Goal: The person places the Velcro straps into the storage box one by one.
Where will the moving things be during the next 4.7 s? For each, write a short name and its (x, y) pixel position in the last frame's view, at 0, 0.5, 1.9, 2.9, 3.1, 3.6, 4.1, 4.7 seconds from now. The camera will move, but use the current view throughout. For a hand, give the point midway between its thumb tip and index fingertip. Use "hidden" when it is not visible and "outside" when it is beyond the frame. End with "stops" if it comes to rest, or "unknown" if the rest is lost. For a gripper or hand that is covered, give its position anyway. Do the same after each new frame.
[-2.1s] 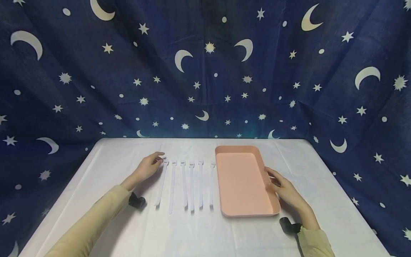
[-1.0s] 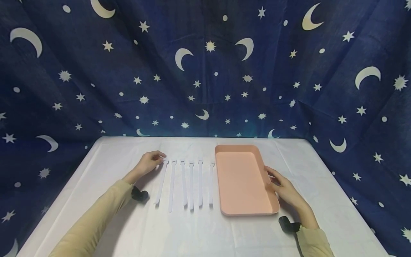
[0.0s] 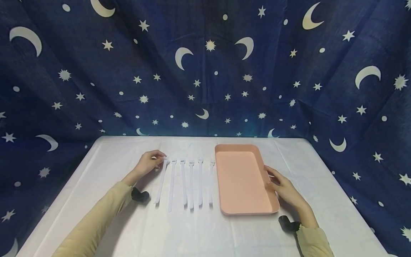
white velcro strap: (161, 182) (161, 181) (160, 181) (157, 184) (157, 184) (158, 185) (159, 188) (166, 192)
left hand: (164, 159) (164, 158) (161, 159) (154, 160) (153, 161) (155, 162) (158, 164) (164, 166)

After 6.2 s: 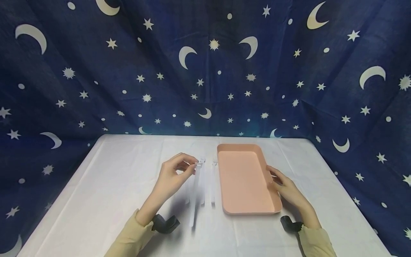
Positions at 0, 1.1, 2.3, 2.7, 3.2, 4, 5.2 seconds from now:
white velcro strap: (196, 193) (221, 182) (244, 173) (248, 173) (253, 171) (260, 172) (263, 177)
left hand: (196, 165) (224, 149) (242, 142) (246, 143) (250, 144) (254, 147) (257, 156)

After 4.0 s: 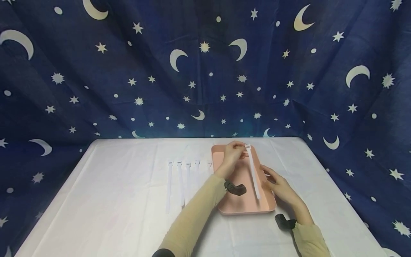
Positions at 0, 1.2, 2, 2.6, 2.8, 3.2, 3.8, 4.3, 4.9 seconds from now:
left hand: (247, 147) (250, 156) (250, 157) (249, 157) (250, 157) (249, 156) (249, 154) (250, 155) (251, 160)

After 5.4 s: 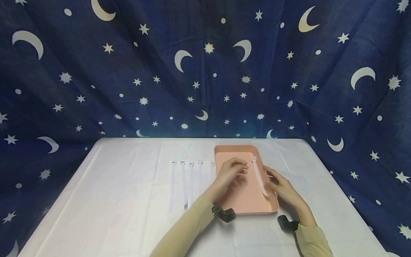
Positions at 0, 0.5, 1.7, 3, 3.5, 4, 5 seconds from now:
left hand: (248, 165) (237, 168) (215, 168) (184, 155) (176, 154) (171, 155) (167, 158)

